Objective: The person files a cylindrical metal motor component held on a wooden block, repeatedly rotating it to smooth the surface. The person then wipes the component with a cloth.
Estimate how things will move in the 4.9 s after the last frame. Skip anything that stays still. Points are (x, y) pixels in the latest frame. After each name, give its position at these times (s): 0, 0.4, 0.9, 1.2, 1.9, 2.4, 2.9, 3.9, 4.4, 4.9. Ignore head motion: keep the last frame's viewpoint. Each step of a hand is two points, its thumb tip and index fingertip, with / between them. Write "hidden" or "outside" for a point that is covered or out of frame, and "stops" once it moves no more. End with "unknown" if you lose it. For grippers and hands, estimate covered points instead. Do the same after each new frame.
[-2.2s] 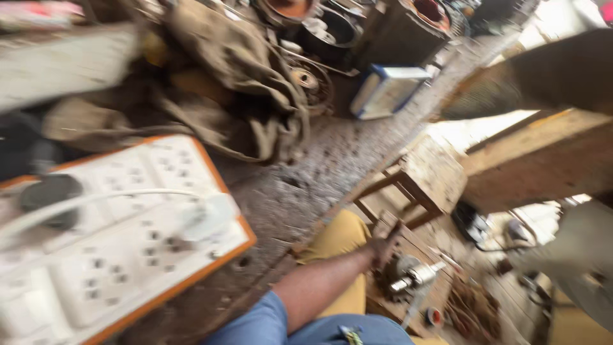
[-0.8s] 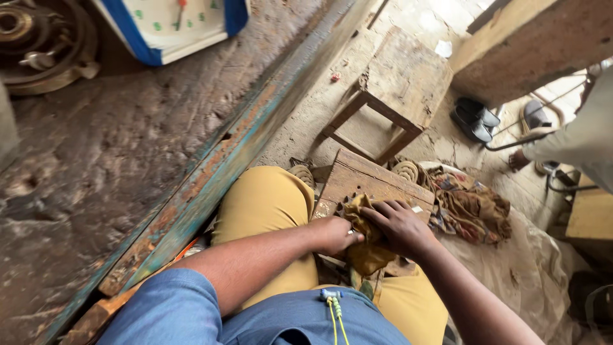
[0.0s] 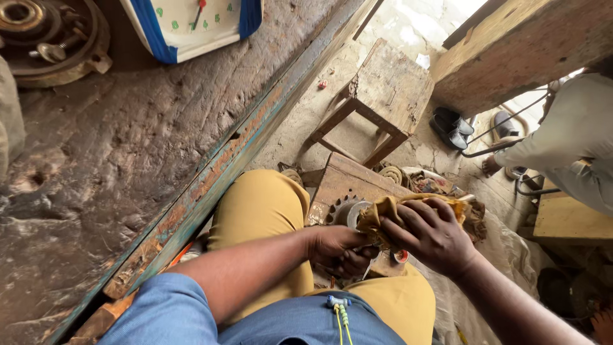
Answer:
cylindrical metal motor rotor with shaft: hidden hidden (460, 228) (456, 233) (447, 244) (441, 228) (439, 192) (362, 193) (376, 232) (374, 222)
dirty yellow cloth rag: (402, 215) (398, 219) (389, 242) (391, 232) (386, 251) (374, 232) (378, 214) (386, 208) (400, 206) (406, 213)
left hand: (373, 246)/(367, 263) (378, 258)/(385, 252) (374, 261)/(367, 259) (378, 276)/(360, 278) (353, 256)/(345, 254) (349, 242)/(336, 240) (359, 245)/(357, 248) (364, 233)/(365, 230) (366, 270)/(362, 271) (376, 260)/(371, 251)
right hand: (401, 232)/(382, 213) (398, 239)/(382, 220) (393, 250)/(389, 228) (403, 246)/(391, 222) (374, 247)/(376, 231) (372, 232)/(374, 218) (381, 239)/(366, 219) (371, 238)/(372, 225) (388, 228)/(377, 209) (373, 224)/(381, 212)

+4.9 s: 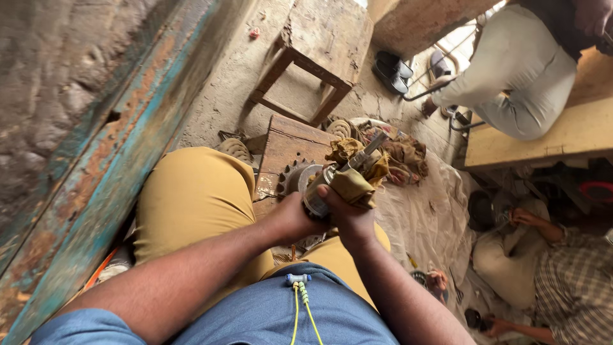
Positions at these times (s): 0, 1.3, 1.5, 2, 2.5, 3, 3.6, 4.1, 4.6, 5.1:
cylindrical metal motor rotor with shaft: (324, 189) (314, 178) (318, 189) (298, 210) (301, 177) (280, 194) (269, 163) (271, 165) (268, 164) (273, 164)
dirty yellow cloth rag: (356, 174) (430, 164) (363, 164) (351, 183) (324, 185) (383, 215) (385, 253) stops
left hand: (330, 226)/(325, 217) (320, 208)/(314, 192) (324, 217)/(320, 187) (302, 238)/(293, 223) (280, 227)/(284, 205) (281, 215)/(285, 190) (269, 184)/(260, 165) (271, 185)/(265, 165) (270, 185)/(261, 163) (275, 185)/(266, 160)
right hand: (323, 190)/(331, 176) (477, 171)/(449, 142) (365, 170)/(355, 154) (342, 185)/(333, 179) (304, 212)/(315, 195) (353, 244)/(374, 225) (371, 260)/(384, 247) (361, 260)/(376, 243) stops

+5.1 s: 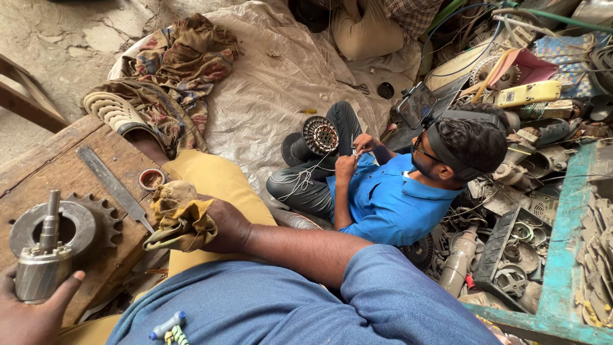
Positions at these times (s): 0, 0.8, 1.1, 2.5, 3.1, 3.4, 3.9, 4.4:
cylindrical metal motor rotor with shaft: (44, 270) (57, 272) (58, 271) (76, 258) (77, 256) (82, 238) (75, 232) (114, 188)
dirty yellow cloth rag: (182, 218) (186, 224) (185, 223) (182, 223) (183, 226) (179, 229) (189, 214) (67, 244)
left hand: (78, 275)/(33, 277) (88, 280)/(35, 273) (89, 279)/(38, 272) (90, 278)/(39, 264) (92, 274)/(38, 259) (92, 262)/(44, 239) (83, 270)/(10, 258) (53, 260)/(53, 259)
right hand: (174, 243)/(166, 217) (178, 248)/(169, 222) (177, 247)/(168, 222) (178, 244)/(172, 236) (178, 243)/(167, 240) (174, 246)/(161, 244) (187, 237)/(178, 229) (98, 263)/(51, 228)

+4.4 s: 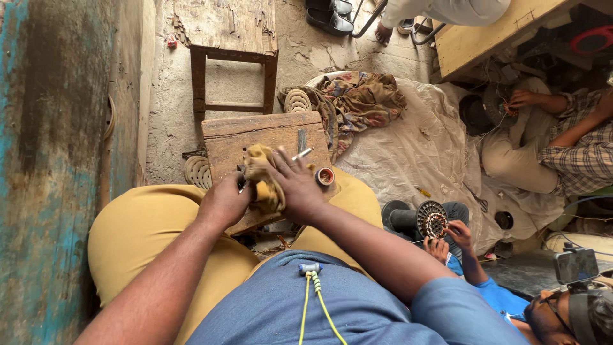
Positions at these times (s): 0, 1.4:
cylindrical metal motor rotor with shaft: (299, 156) (274, 166)
dirty yellow cloth rag: (264, 177) (224, 168)
left hand: (252, 182)/(244, 178) (181, 162)/(215, 154)
right hand: (269, 203)/(265, 162) (288, 200)/(302, 173)

